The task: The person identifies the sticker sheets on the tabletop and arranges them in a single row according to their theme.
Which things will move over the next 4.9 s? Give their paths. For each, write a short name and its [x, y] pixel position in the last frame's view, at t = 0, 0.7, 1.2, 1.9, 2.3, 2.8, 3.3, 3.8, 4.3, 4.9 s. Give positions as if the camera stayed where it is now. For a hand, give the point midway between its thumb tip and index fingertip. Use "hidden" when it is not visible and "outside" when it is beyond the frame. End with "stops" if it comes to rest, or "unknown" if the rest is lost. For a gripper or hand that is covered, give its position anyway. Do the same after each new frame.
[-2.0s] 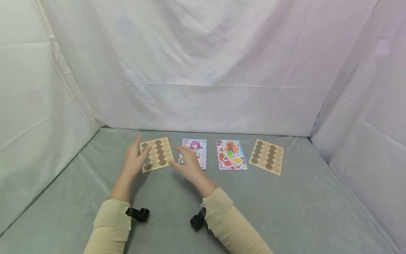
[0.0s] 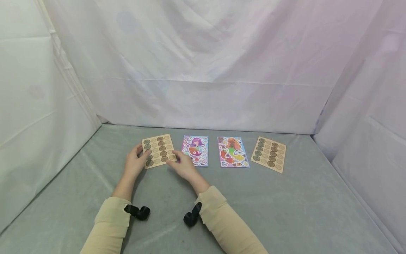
tan sheet of round stickers: [159, 151] [158, 151] [159, 152] [158, 153] [159, 152] [161, 150] [161, 152] [159, 158] [159, 163] [158, 170]
left hand: [143, 147] [143, 147] [141, 147] [140, 147] [139, 146] [141, 146] [141, 147] [139, 152] [139, 156] [139, 162]
right hand: [169, 156] [169, 155] [171, 155] [174, 157] [176, 157] [177, 155] [178, 156] [176, 160] [177, 163] [176, 169]

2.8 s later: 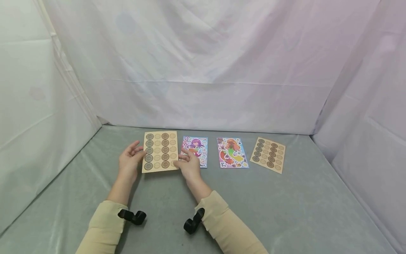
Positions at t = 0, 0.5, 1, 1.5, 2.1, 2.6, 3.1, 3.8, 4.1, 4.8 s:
tan sheet of round stickers: [160, 151] [160, 153] [158, 159] [158, 164] [158, 171] [155, 177] [154, 181] [152, 188] [152, 191] [151, 194]
left hand: [140, 147] [141, 148] [139, 153] [139, 158] [139, 163] [138, 169] [137, 171] [138, 177] [138, 179] [137, 181]
right hand: [177, 156] [178, 157] [176, 161] [176, 164] [175, 170] [173, 175] [172, 178] [170, 184] [170, 187] [169, 190]

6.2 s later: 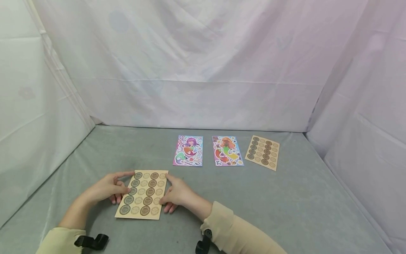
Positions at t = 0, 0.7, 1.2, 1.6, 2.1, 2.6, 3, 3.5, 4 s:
left hand: [131, 182] [132, 183] [132, 183] [132, 183] [129, 180] [137, 166] [143, 158] [152, 151] [163, 146]
right hand: [161, 190] [161, 191] [160, 191] [161, 191] [164, 189] [170, 180] [178, 171] [186, 162] [197, 154]

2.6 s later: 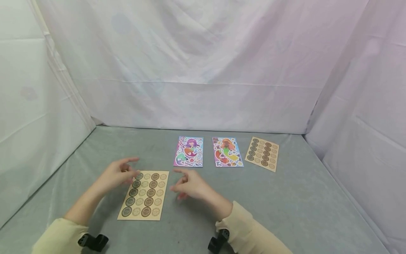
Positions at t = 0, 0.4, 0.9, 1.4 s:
left hand: [138, 166] [144, 158] [153, 151] [164, 146]
right hand: [171, 180] [179, 171] [187, 162] [199, 154]

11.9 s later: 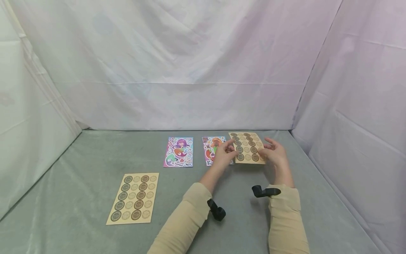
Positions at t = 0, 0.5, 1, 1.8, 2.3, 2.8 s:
tan sheet of round stickers: [247, 147] [246, 147] [243, 146] [239, 144] [235, 144] [228, 143]
left hand: [238, 147] [235, 145] [232, 142] [225, 140] [222, 142] [215, 142]
right hand: [264, 144] [261, 141] [261, 139] [254, 138] [250, 138] [242, 139]

